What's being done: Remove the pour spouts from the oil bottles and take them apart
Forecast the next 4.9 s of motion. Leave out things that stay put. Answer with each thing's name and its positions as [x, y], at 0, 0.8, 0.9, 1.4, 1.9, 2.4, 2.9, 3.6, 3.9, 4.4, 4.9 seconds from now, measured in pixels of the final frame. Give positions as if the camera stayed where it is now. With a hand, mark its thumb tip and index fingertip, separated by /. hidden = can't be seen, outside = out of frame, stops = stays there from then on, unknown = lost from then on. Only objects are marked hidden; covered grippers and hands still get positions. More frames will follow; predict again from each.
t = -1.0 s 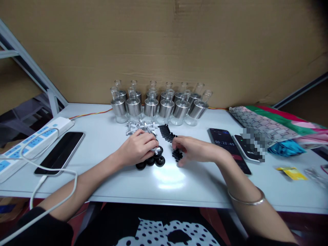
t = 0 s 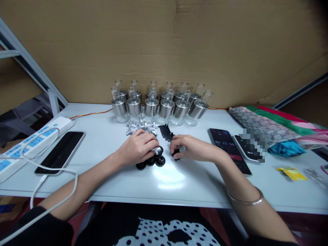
silver metal pour spout: [157, 150] [157, 149] [158, 151] [157, 147] [155, 144] [158, 143] [158, 145] [153, 150] [151, 150] [148, 154] [147, 155]
black ribbed rubber stopper: [160, 150] [160, 148] [160, 148] [160, 146] [160, 143] [162, 143] [163, 145] [159, 149] [158, 150] [155, 156] [152, 157]
left hand: [154, 146]/[156, 147] [160, 155]/[168, 141] [160, 154]/[169, 142] [162, 151]/[163, 143] [160, 148]/[160, 139] [160, 149]/[163, 137] [161, 151]/[162, 139] [160, 155]/[155, 148] [157, 156]/[152, 147] [154, 168]/[149, 153] [151, 169]/[148, 154]
right hand: [175, 157]/[173, 157] [160, 150]/[153, 145] [158, 153]/[153, 145] [159, 148]/[166, 145] [160, 145]/[160, 140] [162, 145]/[162, 140] [163, 147]/[163, 145] [159, 153]/[158, 149] [158, 153]/[156, 150] [159, 158]/[155, 159] [158, 157]/[157, 164]

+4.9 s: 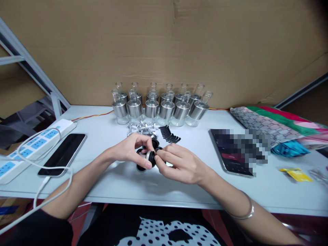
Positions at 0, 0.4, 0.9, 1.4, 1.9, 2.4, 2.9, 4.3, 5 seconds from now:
silver metal pour spout: [147, 156] [150, 151] [155, 144] [164, 131] [157, 144] [155, 148] [153, 147] [148, 143] [138, 129]
black ribbed rubber stopper: [153, 158] [155, 153] [160, 143] [170, 134] [163, 145] [160, 148] [160, 147] [156, 143] [162, 135]
left hand: [151, 170]/[149, 155] [156, 163]/[151, 151] [157, 146]/[160, 142] [154, 142]/[155, 133] [160, 151]/[160, 139] [160, 154]/[159, 143] [160, 155]/[158, 143] [156, 147]/[154, 141] [145, 130]/[145, 122]
right hand: [159, 158]/[157, 165] [162, 156]/[157, 160] [159, 145]/[159, 140] [170, 137]/[173, 132] [162, 143]/[163, 142] [161, 148]/[162, 144] [163, 150]/[162, 145] [163, 148]/[156, 149] [168, 138]/[160, 133]

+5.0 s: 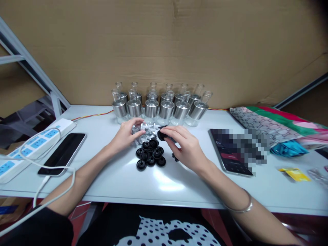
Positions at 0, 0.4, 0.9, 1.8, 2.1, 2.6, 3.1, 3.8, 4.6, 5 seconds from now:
silver metal pour spout: [137, 128] [144, 130] hidden hidden hidden hidden hidden hidden hidden hidden
black ribbed rubber stopper: [162, 135] [162, 135] [165, 145] stops
left hand: [145, 130]/[145, 122] [149, 136]/[149, 125] [149, 135]/[149, 127] [138, 123]/[141, 119] [137, 122]/[141, 119] [145, 130]/[148, 126] [136, 120]/[138, 115] [134, 117]/[133, 109] [151, 141]/[159, 138] [142, 132]/[147, 127]
right hand: [167, 138]/[159, 133] [167, 138]/[159, 135] [170, 145]/[161, 145] [165, 139]/[159, 134] [160, 141]/[157, 134] [158, 146]/[152, 139] [173, 126]/[172, 115] [188, 119]/[194, 107] [180, 124]/[176, 118] [174, 131]/[169, 129]

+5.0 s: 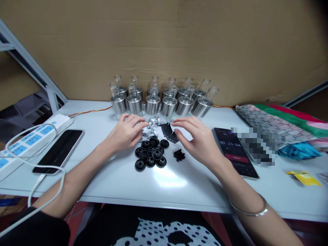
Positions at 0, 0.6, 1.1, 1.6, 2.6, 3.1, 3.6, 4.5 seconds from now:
silver metal pour spout: hidden hidden [158, 136] [162, 143] [165, 145] [165, 145] [164, 143] [164, 143]
small spout flap lid: hidden hidden hidden hidden hidden [178, 142] [171, 138] [169, 134]
left hand: [142, 130]/[148, 125] [145, 132]/[147, 123] [157, 149]/[157, 145] [161, 157]/[164, 150] [160, 154]/[165, 149] [161, 153]/[165, 149] [160, 151]/[164, 146] [160, 151]/[163, 146]
right hand: [177, 130]/[171, 128] [177, 129]/[172, 129] [166, 142]/[163, 136] [166, 143]/[165, 143] [184, 146]/[179, 151] [181, 145]/[176, 146] [175, 138]/[175, 140] [171, 135]/[170, 134]

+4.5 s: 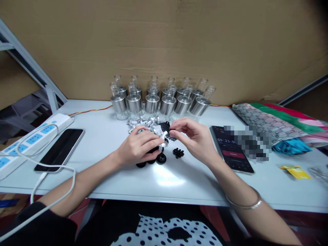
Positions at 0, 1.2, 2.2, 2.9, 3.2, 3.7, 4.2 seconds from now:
silver metal pour spout: [164, 139] [164, 140] [166, 138] [173, 126] [174, 125] [170, 133] [170, 131]
left hand: [160, 148]/[163, 143] [160, 148]/[164, 143] [160, 151]/[167, 141] [158, 152]/[160, 149] [157, 145]/[160, 141] [158, 143]/[161, 140] [161, 149]/[160, 146]
right hand: [171, 132]/[169, 131] [169, 131]/[171, 131] [169, 135]/[175, 134] [178, 122]/[178, 119] [177, 124]/[175, 124] [175, 131]/[171, 130] [175, 127]/[172, 129]

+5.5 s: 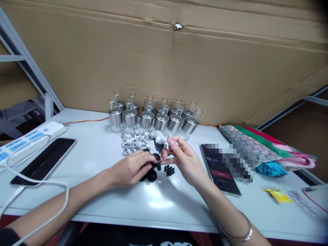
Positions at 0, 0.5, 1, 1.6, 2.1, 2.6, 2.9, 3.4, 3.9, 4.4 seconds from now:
silver metal pour spout: [161, 139] [165, 146] [159, 152] [165, 147] [167, 145] [166, 155] [167, 155] [165, 158] [164, 162] [164, 163]
black ribbed rubber stopper: [155, 162] [158, 163] [155, 162] [154, 149] [152, 148] [156, 156] [157, 156] [155, 158] [156, 163] [156, 165]
left hand: [150, 166]/[157, 166] [153, 168]/[157, 164] [153, 162]/[153, 161] [151, 156]/[152, 153] [148, 151]/[149, 146] [150, 156]/[152, 152] [151, 159]/[154, 153] [153, 163]/[151, 155] [155, 168]/[151, 162] [157, 173]/[163, 157]
right hand: [169, 141]/[168, 147] [170, 141]/[169, 148] [166, 148]/[167, 147] [170, 149]/[175, 148] [172, 148]/[176, 148] [173, 158]/[176, 158] [173, 157]/[177, 158] [168, 163]/[174, 165] [166, 165]/[175, 170] [166, 164]/[173, 167]

